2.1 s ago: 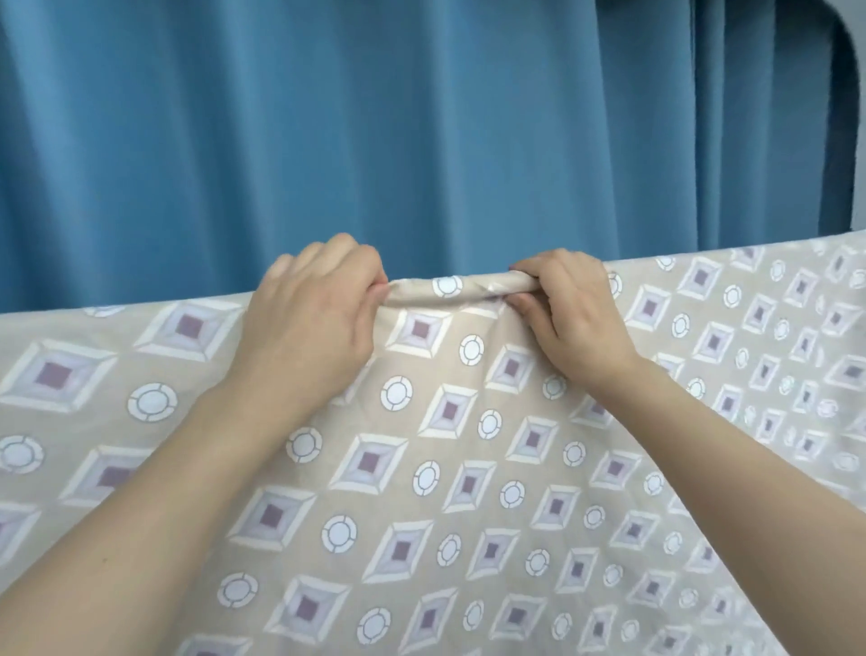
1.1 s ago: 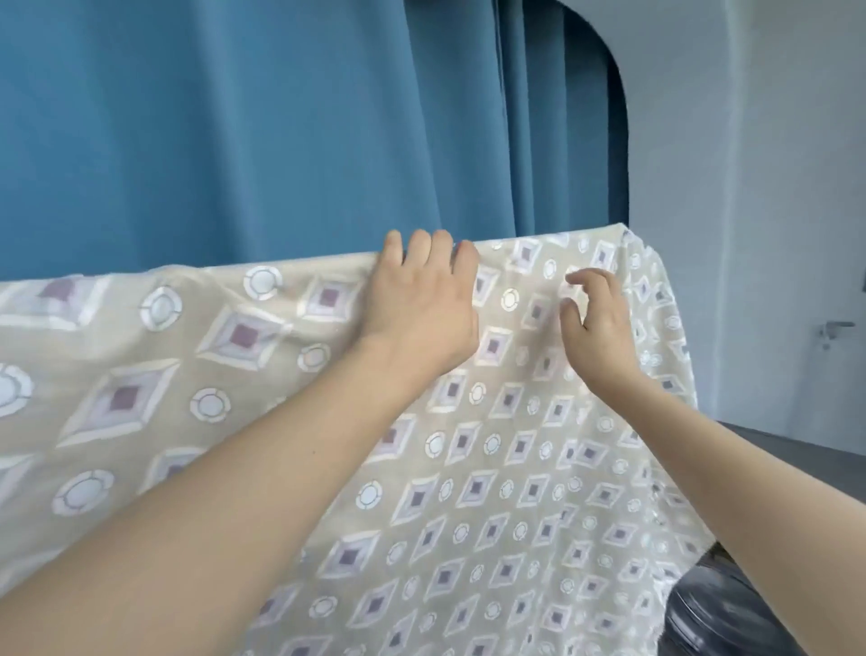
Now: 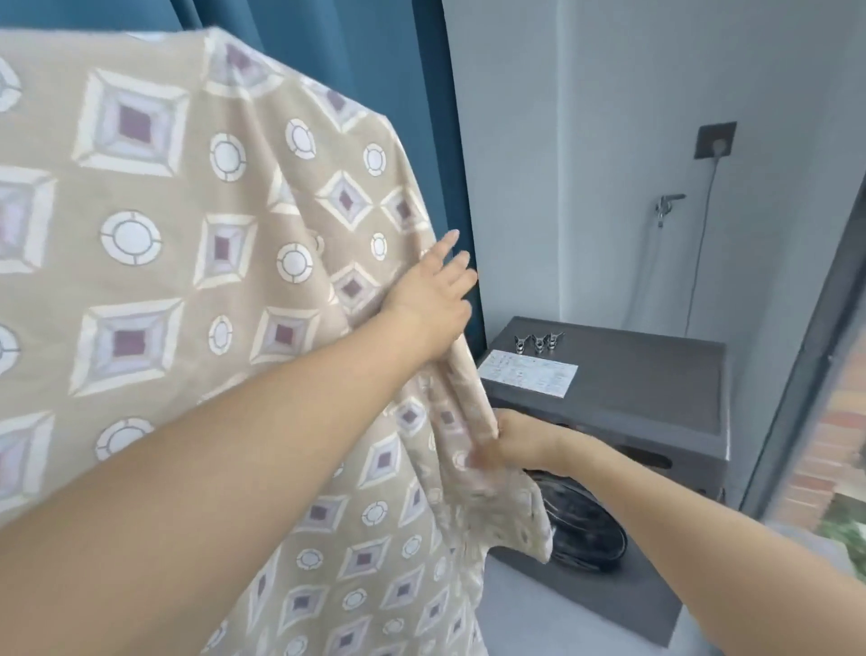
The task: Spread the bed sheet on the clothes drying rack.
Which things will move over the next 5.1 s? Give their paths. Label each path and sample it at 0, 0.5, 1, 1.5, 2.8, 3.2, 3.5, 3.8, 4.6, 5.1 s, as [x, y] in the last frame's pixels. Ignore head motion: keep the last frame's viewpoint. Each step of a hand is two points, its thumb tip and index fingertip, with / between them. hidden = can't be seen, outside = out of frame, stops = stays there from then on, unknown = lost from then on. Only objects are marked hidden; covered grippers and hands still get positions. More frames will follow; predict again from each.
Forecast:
beige patterned bed sheet: [244, 298] [291, 385] [279, 378] [281, 329] [327, 404] [350, 398] [387, 382] [395, 385] [403, 361] [445, 351]
left hand: [447, 313]/[454, 299] [438, 487]/[425, 451] [462, 399]/[473, 372] [481, 304]/[495, 327] [535, 95]/[528, 161] [578, 145]/[520, 192] [466, 245]/[483, 216] [534, 169]/[527, 195] [518, 215]/[506, 194] [463, 103]/[469, 84]
right hand: [472, 463]/[471, 447] [533, 536]/[515, 527] [487, 453]/[494, 400] [516, 398]/[511, 390] [564, 287]/[609, 281] [591, 300]/[604, 324] [786, 241]/[736, 296] [736, 261]/[692, 407] [714, 252]/[685, 254] outside

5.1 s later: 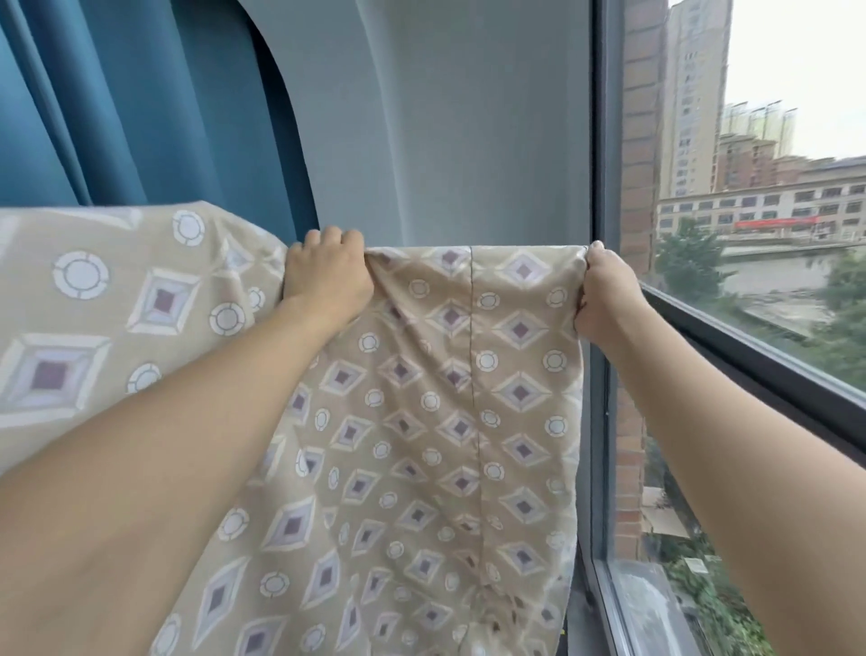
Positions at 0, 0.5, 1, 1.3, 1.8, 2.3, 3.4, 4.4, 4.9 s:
beige patterned bed sheet: [338, 433] [280, 418] [280, 436] [277, 430] [256, 433] [239, 439] [235, 462] [252, 452] [204, 443]
left hand: [342, 262]/[345, 249] [433, 411]/[455, 370] [455, 523]/[482, 495] [400, 529]/[415, 495] [429, 506]/[393, 486] [409, 454]/[392, 446] [392, 393]/[390, 384] [376, 417]/[375, 369] [361, 421]/[391, 368]
right hand: [585, 244]/[570, 261] [534, 332]/[540, 267] [521, 325]/[521, 248] [508, 331]/[531, 258] [498, 340]/[543, 281] [514, 385]/[508, 377] [443, 500]/[447, 501] [447, 497]/[435, 540] [386, 576]/[383, 550]

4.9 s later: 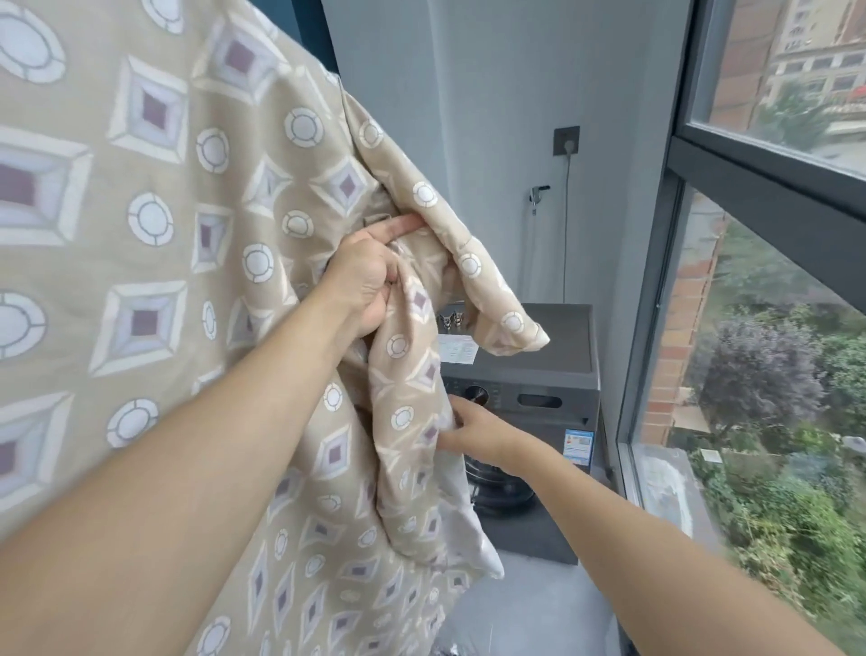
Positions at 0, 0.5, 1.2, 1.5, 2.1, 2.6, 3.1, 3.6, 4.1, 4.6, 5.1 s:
beige patterned bed sheet: [230, 304] [227, 283] [238, 302] [264, 302] [287, 300] [285, 286] [295, 280] [290, 297] [304, 298] [301, 307] [322, 304]
left hand: [393, 287]/[425, 229] [381, 275]/[405, 218] [373, 256]/[389, 225] [409, 249]/[423, 227] [392, 243]/[399, 237] [486, 237]/[478, 242] [483, 233]/[474, 247] [504, 283]/[471, 297] [482, 302]/[476, 301] [474, 304]/[467, 292] [439, 274]/[477, 236]
right hand: [421, 439]/[418, 417] [423, 393]/[408, 410] [492, 375]/[513, 399] [536, 430]/[535, 436] [648, 397]/[636, 392] [546, 459]/[555, 464] [565, 443]/[539, 417] [563, 428]/[564, 425] [546, 453]/[518, 440] [503, 457]/[535, 470] [584, 444]/[596, 455]

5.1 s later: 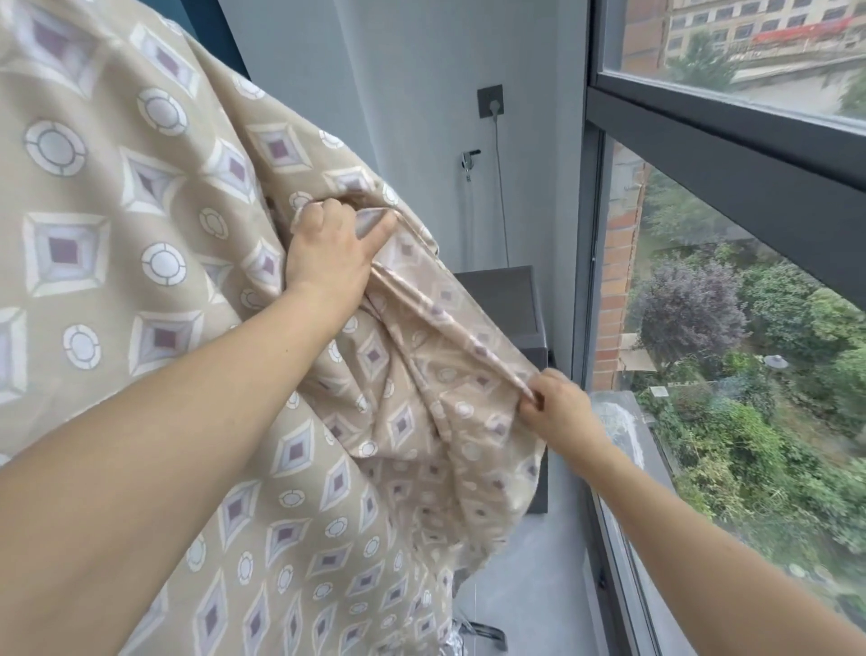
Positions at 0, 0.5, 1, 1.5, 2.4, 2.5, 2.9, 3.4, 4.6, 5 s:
beige patterned bed sheet: [230, 298] [287, 303] [238, 389] [182, 424] [120, 439] [105, 434] [135, 421] [157, 432] [179, 402] [18, 384]
left hand: [356, 249]/[392, 204] [449, 270]/[482, 227] [395, 528]/[422, 491] [332, 534]/[340, 500] [312, 456]/[335, 391] [308, 438]/[336, 378] [303, 399]/[314, 401] [350, 428]/[355, 423] [348, 463]/[354, 451] [261, 335]/[237, 308]
right hand: [529, 403]/[540, 412] [569, 442]/[565, 425] [537, 421]/[523, 415] [520, 414]/[515, 426] [413, 489]/[415, 492] [419, 458]/[418, 466] [482, 425]/[488, 444] [492, 451]/[497, 456] [386, 379]/[380, 392] [302, 249]/[308, 249]

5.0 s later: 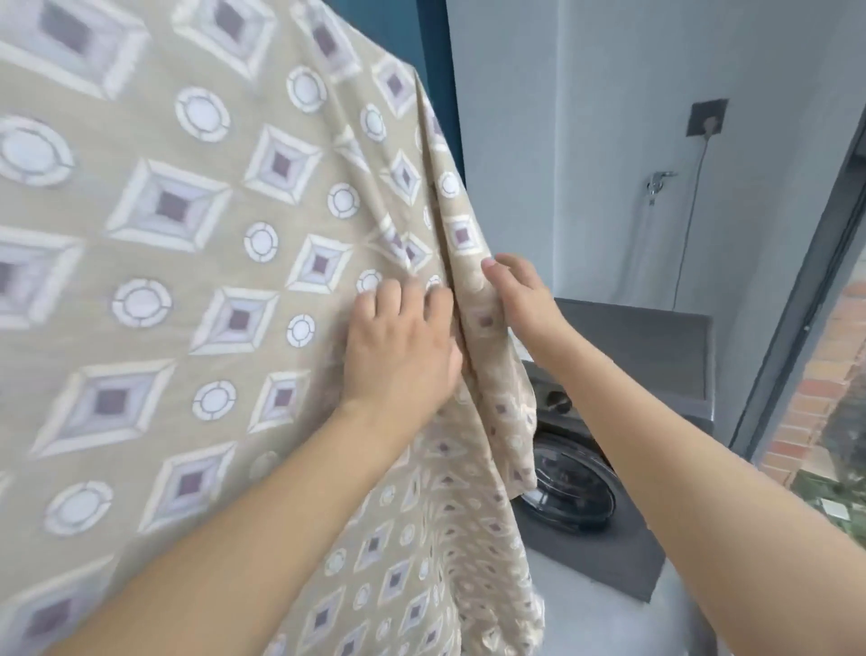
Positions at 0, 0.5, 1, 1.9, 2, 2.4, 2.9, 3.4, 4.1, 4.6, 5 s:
beige patterned bed sheet: [257, 331] [154, 304] [141, 222] [246, 286] [245, 298] [304, 278] [159, 297] outside [287, 295] [295, 253] [312, 260]
left hand: [439, 339]/[425, 310] [335, 166]/[345, 176] [338, 12]/outside outside outside [314, 17]/[342, 7] outside/[57, 3] outside outside outside outside
right hand: [489, 262]/[491, 261] [442, 139]/[424, 166] [440, 129]/[438, 141] [376, 13]/[382, 105] [397, 54]/[395, 157] [468, 238]/[464, 241] outside [300, 9]/[310, 33] [376, 68]/[382, 126] [410, 84]/[393, 117] [471, 89]/[474, 101]

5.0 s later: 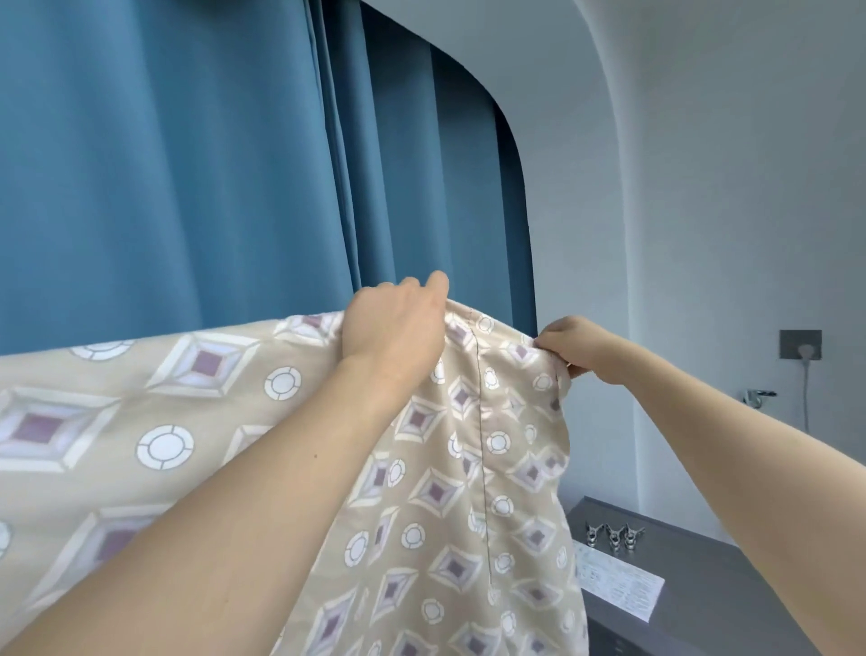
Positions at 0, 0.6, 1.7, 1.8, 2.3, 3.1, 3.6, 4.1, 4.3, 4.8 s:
beige patterned bed sheet: [379, 487] [375, 501] [326, 545] [310, 590] outside outside outside outside outside [218, 586]
left hand: [404, 311]/[425, 300] [405, 304]/[430, 293] outside/[487, 593] outside outside outside outside outside/[341, 589] [228, 533]/[259, 405] [263, 318]/[245, 309]
right hand: [538, 345]/[541, 354] [552, 330]/[563, 306] [544, 468]/[531, 456] [526, 491]/[516, 477] [514, 580]/[498, 595] [531, 610]/[529, 586] [511, 619]/[542, 589] [429, 540]/[471, 488] [389, 419]/[426, 369] [413, 283]/[426, 330]

